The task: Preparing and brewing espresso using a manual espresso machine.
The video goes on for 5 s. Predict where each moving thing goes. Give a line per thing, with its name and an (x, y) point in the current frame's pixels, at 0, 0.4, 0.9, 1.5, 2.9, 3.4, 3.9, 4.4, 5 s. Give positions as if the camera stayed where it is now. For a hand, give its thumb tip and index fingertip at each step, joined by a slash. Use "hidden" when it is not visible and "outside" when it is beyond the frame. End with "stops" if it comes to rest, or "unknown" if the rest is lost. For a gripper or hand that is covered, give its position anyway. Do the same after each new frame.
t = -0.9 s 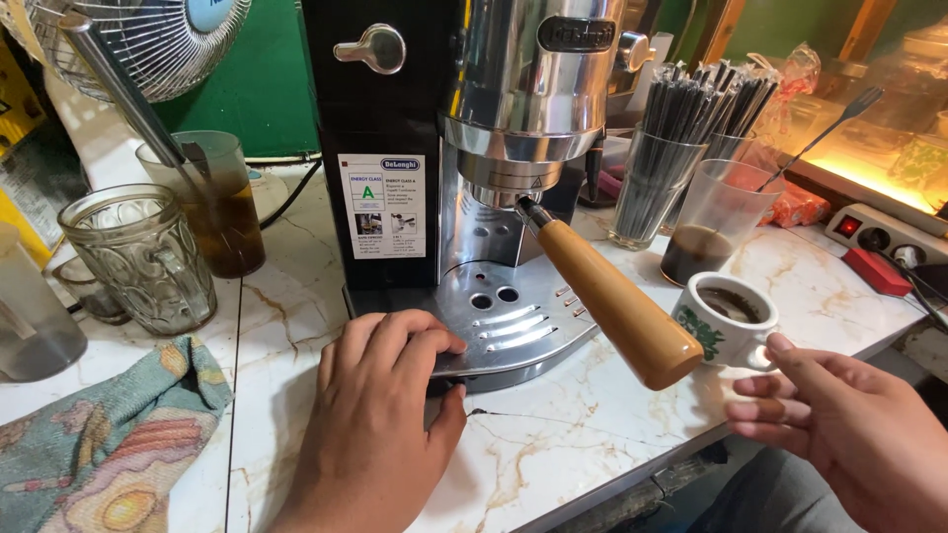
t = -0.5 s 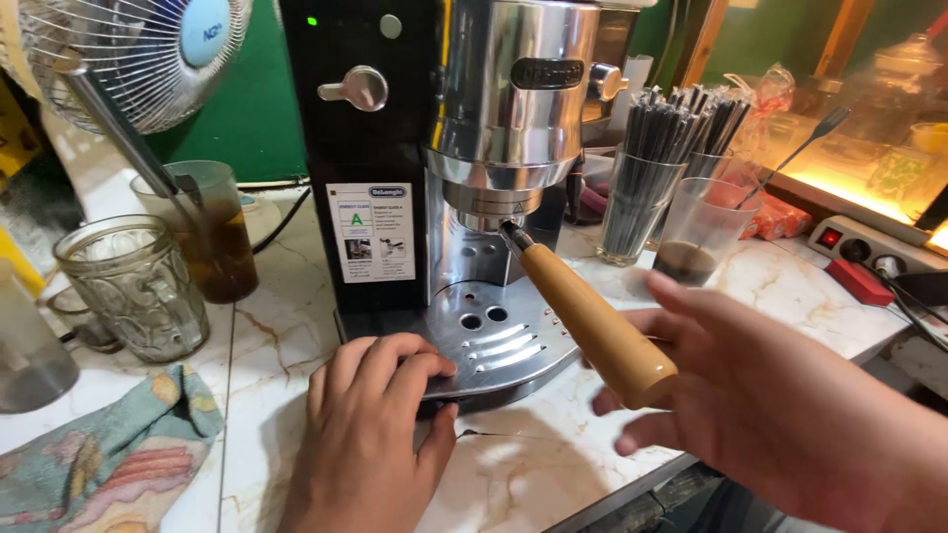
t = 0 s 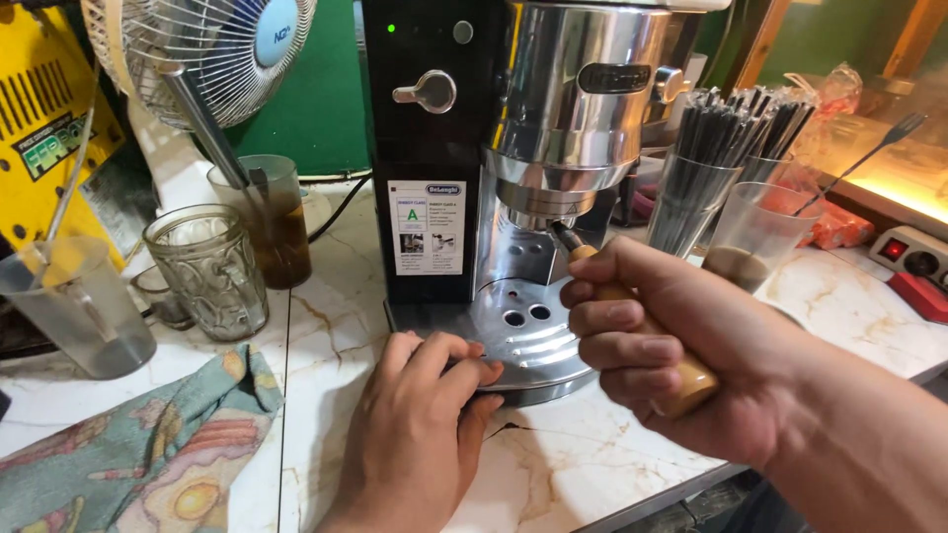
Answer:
portafilter with wooden handle: (604, 284) (543, 285) (491, 289) (485, 296) (602, 344) (614, 343) (587, 354) (582, 356) (503, 374)
left hand: (486, 403)/(489, 375) (490, 403)/(480, 378) (471, 394)/(458, 331) (433, 368)/(442, 339) (427, 376)/(433, 364) (408, 372)/(401, 355) (393, 375)/(387, 352) (396, 373)/(389, 352) (378, 348)/(379, 343)
right hand: (583, 253)/(594, 286) (518, 258)/(521, 281) (472, 262)/(468, 273) (470, 262)/(466, 277) (576, 351)/(587, 392) (605, 365)/(632, 417) (600, 398)/(632, 393) (597, 411)/(626, 412) (494, 401)/(470, 436)

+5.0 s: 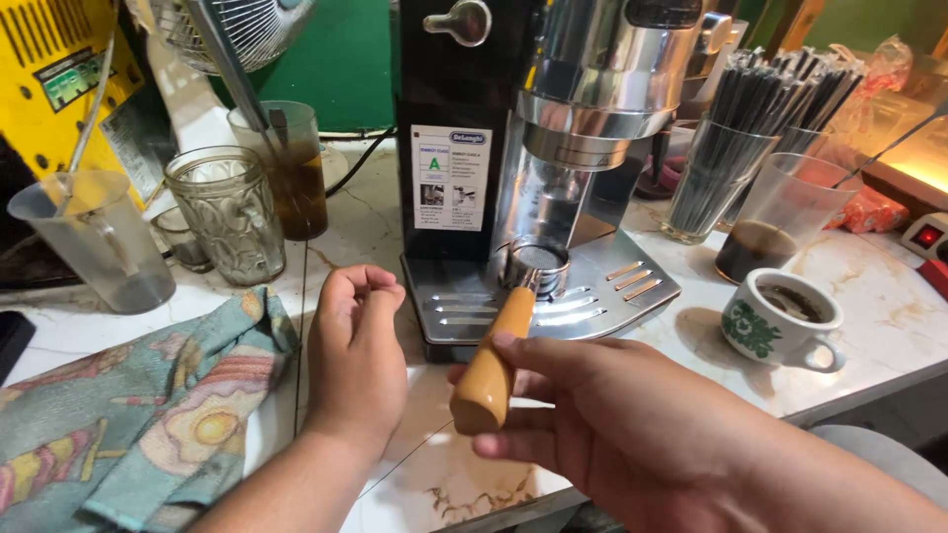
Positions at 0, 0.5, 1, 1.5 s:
portafilter with wooden handle: (514, 315) (517, 290) (525, 287) (525, 287)
left hand: (390, 291)/(391, 287) (383, 284)/(391, 283) (439, 292)/(422, 292) (429, 276)/(407, 289)
right hand: (504, 340)/(478, 373) (516, 306)/(488, 328) (537, 348)/(510, 338) (706, 386)/(662, 388)

